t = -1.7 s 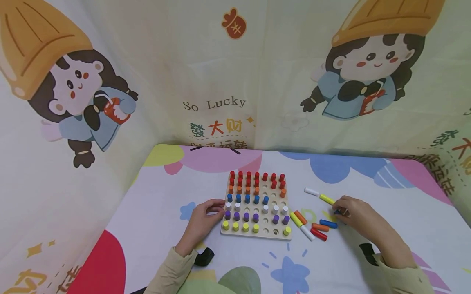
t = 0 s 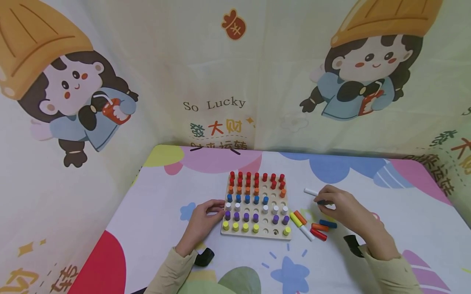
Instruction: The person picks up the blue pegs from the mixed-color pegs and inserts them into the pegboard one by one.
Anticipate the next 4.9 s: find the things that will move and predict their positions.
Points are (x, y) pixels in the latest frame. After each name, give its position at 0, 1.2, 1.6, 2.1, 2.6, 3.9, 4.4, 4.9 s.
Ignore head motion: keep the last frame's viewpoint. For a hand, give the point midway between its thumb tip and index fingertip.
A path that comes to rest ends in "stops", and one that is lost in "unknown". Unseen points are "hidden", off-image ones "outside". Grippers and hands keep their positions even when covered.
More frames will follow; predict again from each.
blue peg: (322, 203) (303, 198) (295, 195) (289, 195) (281, 195) (274, 198) stops
right hand: (319, 209) (300, 206) (292, 204) (284, 203) (279, 203) (272, 204) (273, 207) (278, 206)

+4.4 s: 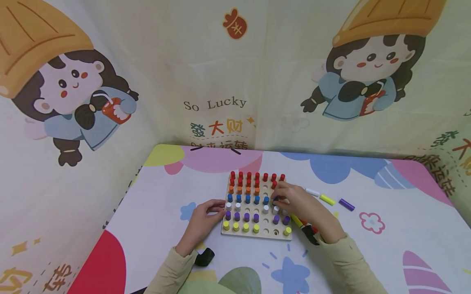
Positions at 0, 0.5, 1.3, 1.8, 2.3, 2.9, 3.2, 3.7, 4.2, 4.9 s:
right hand: (273, 207) (279, 207) (298, 214) (308, 219) (317, 224) (321, 226) (321, 228) (320, 229) (317, 222) (312, 215)

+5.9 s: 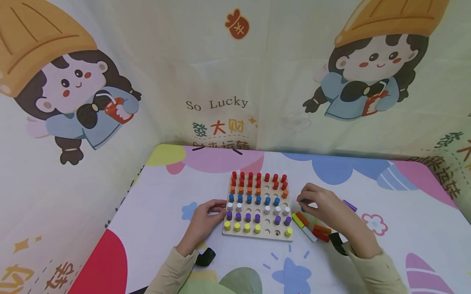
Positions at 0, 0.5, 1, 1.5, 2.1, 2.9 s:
blue peg: (304, 201) (297, 197) (290, 197) (286, 200) stops
right hand: (300, 210) (293, 205) (285, 205) stops

